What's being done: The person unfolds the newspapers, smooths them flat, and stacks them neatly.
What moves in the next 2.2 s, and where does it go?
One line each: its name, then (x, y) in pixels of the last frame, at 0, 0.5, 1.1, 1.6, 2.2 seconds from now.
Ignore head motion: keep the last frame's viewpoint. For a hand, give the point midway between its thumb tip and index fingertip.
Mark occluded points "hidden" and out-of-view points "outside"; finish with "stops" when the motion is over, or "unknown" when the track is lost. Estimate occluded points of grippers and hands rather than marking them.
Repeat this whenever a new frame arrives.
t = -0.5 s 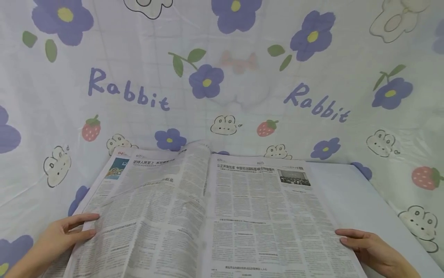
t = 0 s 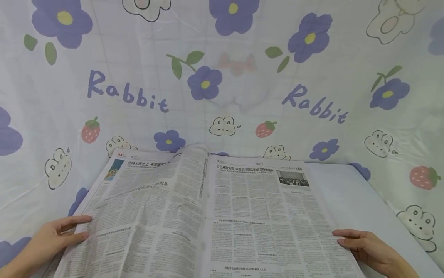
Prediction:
left hand: (108, 216) (105, 215) (95, 216) (92, 219) unknown

